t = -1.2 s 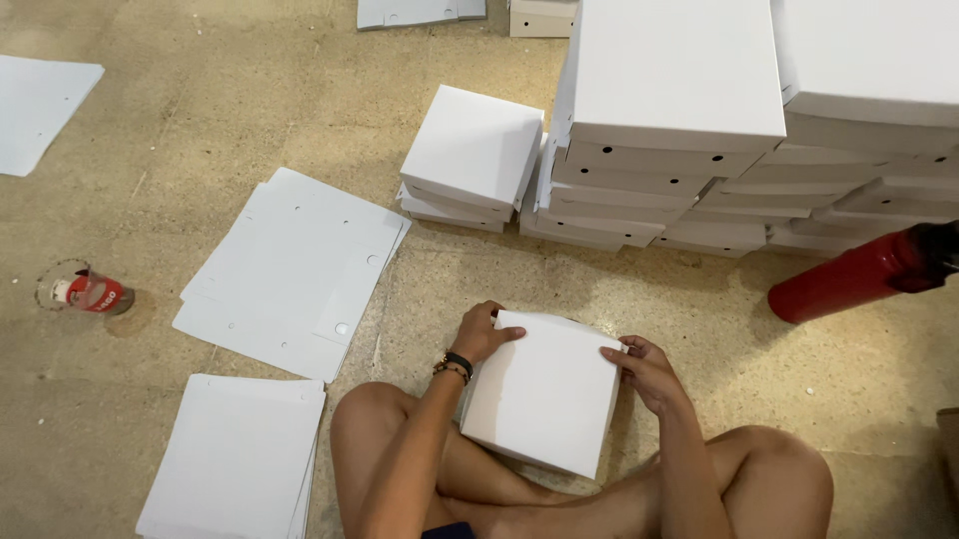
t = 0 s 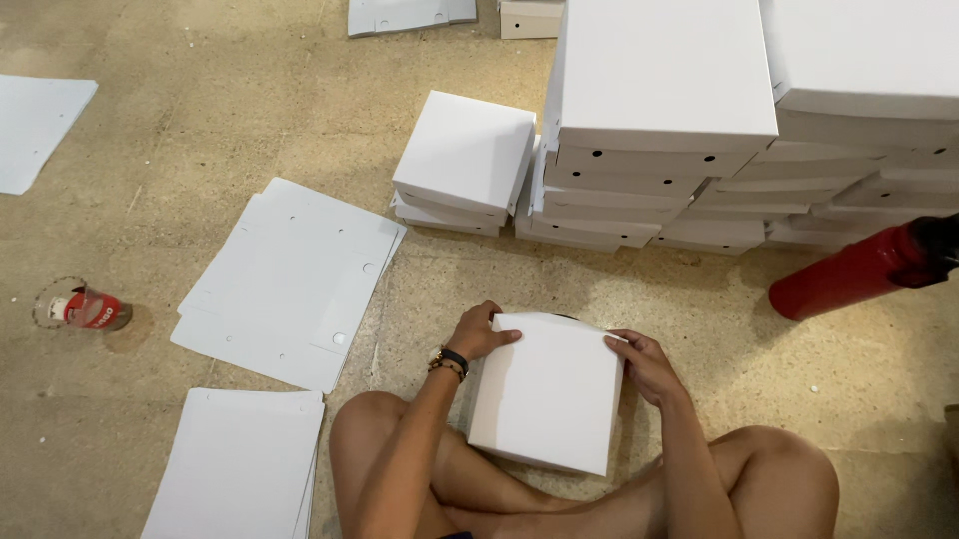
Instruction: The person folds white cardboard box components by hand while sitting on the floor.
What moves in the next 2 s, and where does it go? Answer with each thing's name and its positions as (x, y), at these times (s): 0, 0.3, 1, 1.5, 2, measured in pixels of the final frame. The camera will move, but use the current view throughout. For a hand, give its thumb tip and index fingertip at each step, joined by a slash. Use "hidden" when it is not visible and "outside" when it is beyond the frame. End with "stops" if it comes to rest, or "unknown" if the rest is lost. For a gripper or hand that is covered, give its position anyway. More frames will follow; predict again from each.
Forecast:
left hand: (522, 335)/(501, 319) (522, 336)/(529, 310) (568, 331)/(554, 316) (532, 319)/(501, 298) (534, 355)/(499, 318)
right hand: (606, 340)/(604, 334) (605, 341)/(601, 332) (598, 343)/(597, 333) (604, 333)/(627, 322) (572, 359)/(603, 327)

